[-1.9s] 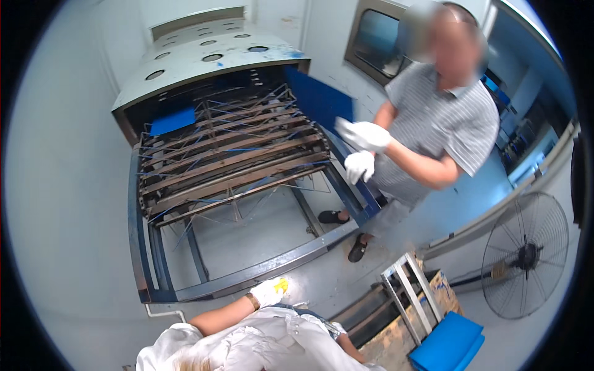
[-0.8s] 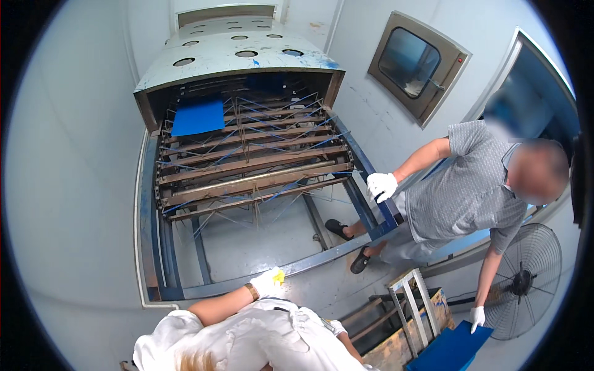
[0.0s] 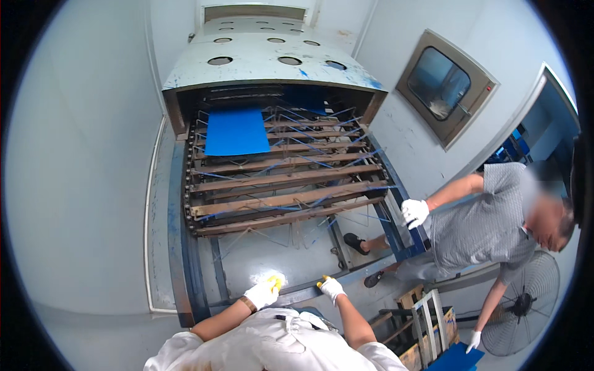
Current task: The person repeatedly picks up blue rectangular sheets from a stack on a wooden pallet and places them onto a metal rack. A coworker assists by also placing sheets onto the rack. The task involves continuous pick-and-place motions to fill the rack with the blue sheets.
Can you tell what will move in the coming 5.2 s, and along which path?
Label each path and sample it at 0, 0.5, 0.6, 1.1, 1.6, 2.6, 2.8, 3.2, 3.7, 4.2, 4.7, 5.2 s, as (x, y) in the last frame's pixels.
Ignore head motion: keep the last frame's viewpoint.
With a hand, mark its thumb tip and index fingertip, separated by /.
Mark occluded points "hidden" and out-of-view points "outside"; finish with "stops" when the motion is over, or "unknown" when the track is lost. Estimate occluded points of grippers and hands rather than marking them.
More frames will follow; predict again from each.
blue rectangular sheet: (236, 133) (236, 133) (236, 133) (252, 138) (352, 240) (459, 356) (454, 364) (453, 365) (448, 362) (446, 367) stops
left hand: (278, 289)/(280, 284) (256, 280)/(258, 279) (255, 276)/(257, 274) (251, 271)/(253, 267) (313, 237)/(326, 235) (363, 326)/(364, 328) (356, 326)/(357, 326) (358, 330)/(360, 327) (361, 328)/(361, 328) (356, 328)/(357, 327) (331, 314)/(332, 318) (327, 307)/(330, 305)
right hand: (319, 283)/(322, 282) (259, 220)/(252, 223) (245, 187)/(238, 190) (254, 161)/(257, 153) (390, 275)/(387, 263) outside outside outside outside (381, 346)/(375, 349) (348, 359)/(348, 358) (341, 333)/(340, 334)

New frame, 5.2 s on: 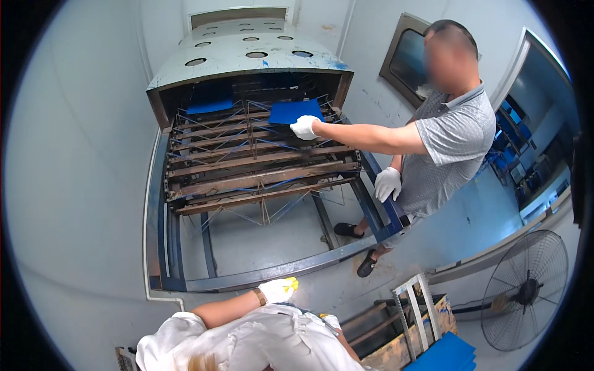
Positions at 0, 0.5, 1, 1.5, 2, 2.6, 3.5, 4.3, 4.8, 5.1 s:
blue rectangular sheet: (210, 102) (210, 102) (210, 102) (210, 102) (210, 102) (210, 102) (210, 102) (258, 127) (314, 244) (389, 272)
left hand: (290, 281)/(294, 280) (287, 277)/(290, 280) (290, 287)/(297, 284) (294, 279)/(300, 282) (291, 268)/(288, 275) (256, 264)/(261, 259) (228, 246)/(232, 245) (230, 213)/(232, 218) (297, 206)/(308, 204) (339, 247)/(346, 250)
right hand: (320, 319)/(319, 320) (322, 331)/(319, 335) (326, 332)/(324, 335) (328, 334)/(326, 337) (326, 332)/(325, 335) (302, 269)/(305, 267) (209, 150)/(204, 151) (280, 168)/(288, 156) (348, 283)/(349, 269) (386, 317)/(387, 313)

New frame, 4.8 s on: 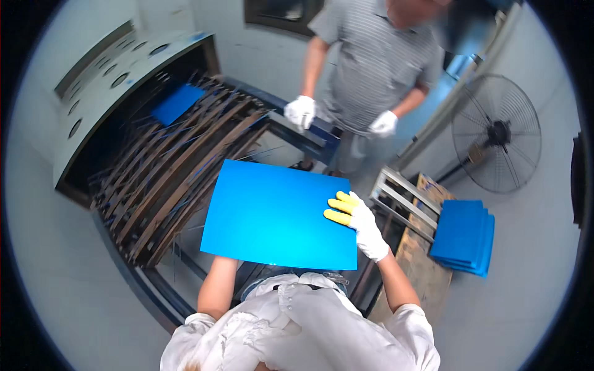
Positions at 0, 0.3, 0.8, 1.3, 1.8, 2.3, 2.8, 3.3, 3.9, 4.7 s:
blue rectangular sheet: (281, 215) (364, 191) (464, 219) (455, 226) (457, 229) (457, 229) (457, 229) (457, 229) hidden hidden
left hand: (242, 190)/(250, 181) (305, 199)/(313, 197) (308, 245)/(311, 250) (315, 248)/(318, 249) (315, 243)/(319, 247) (306, 238)/(313, 239) (286, 235)/(293, 234) (281, 234)/(287, 233) (275, 231)/(281, 231) (272, 232)/(278, 232)
right hand: (339, 228)/(330, 215) (392, 231)/(390, 226) (457, 239)/(455, 243) (437, 252)/(434, 259) (385, 254)/(382, 258) (279, 239)/(273, 233) (260, 251)/(257, 255) (254, 251)/(253, 254) (238, 244)/(239, 249) (236, 241)/(236, 246)

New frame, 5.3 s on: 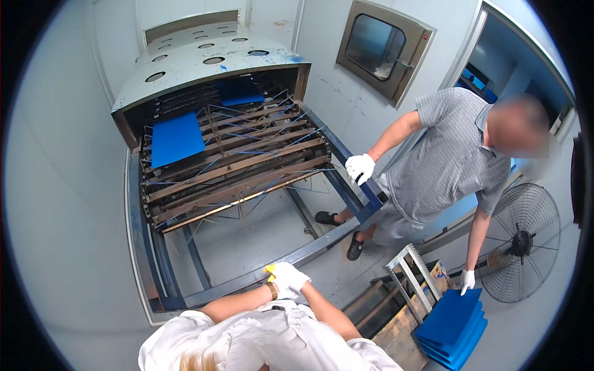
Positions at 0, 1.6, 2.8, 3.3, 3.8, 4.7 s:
blue rectangular sheet: (176, 139) (185, 141) (386, 263) (453, 314) (443, 318) (443, 323)
left hand: (300, 275)/(304, 278) (221, 259)/(227, 257) (339, 255)/(348, 257) (335, 296)/(338, 294) (334, 295)/(336, 297) (310, 281)/(315, 280)
right hand: (270, 271)/(267, 274) (186, 168)/(194, 156) (388, 301)/(387, 293) (435, 332)/(433, 333) (422, 335)/(415, 338) (374, 364)/(352, 359)

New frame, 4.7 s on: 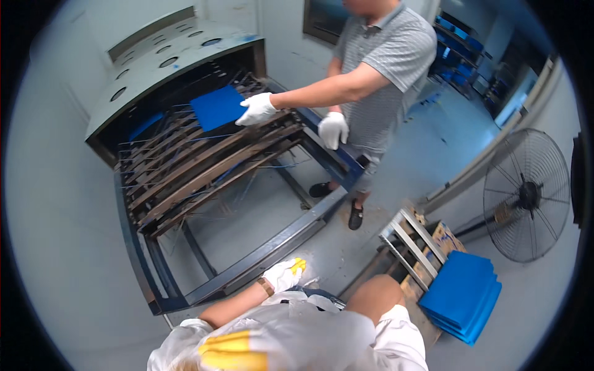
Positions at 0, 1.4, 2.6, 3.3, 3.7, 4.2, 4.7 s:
blue rectangular sheet: (146, 125) (146, 125) (146, 125) (144, 133) (133, 127) (189, 185) (334, 218)
left hand: (293, 261)/(299, 260) (271, 256)/(278, 252) (194, 220)/(203, 229) (176, 234)/(182, 231) (174, 233)/(178, 230) (165, 187)/(177, 180) (264, 209)/(277, 213)
right hand: (275, 365)/(229, 351) (188, 192)/(184, 158) (180, 191)/(182, 184) (152, 145)/(151, 149) (146, 133)/(146, 136) (234, 189)/(225, 180) (352, 259)/(360, 250)

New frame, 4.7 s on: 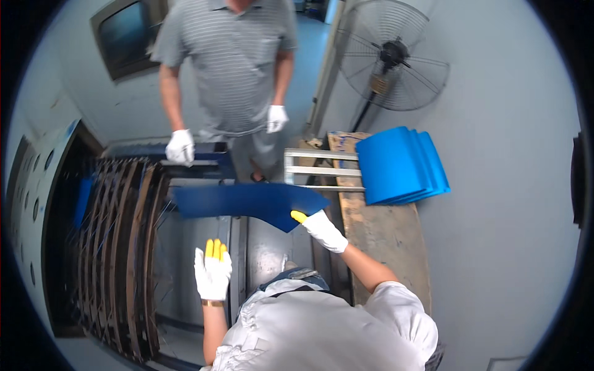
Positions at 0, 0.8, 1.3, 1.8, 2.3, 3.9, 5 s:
blue rectangular sheet: (251, 202) (384, 157) (386, 160) (393, 168) (393, 168) hidden hidden
left hand: (197, 250)/(209, 242) (265, 246)/(272, 244) (272, 252)/(278, 250) (257, 258)/(263, 255) (244, 259)/(248, 256) (226, 267)/(230, 259) (206, 273)/(210, 265)
right hand: (296, 217)/(295, 205) (388, 178)/(390, 177) (390, 183)/(390, 184) (356, 210)/(353, 218) (231, 247)/(225, 243) (206, 295)/(212, 299) (187, 301)/(193, 305)

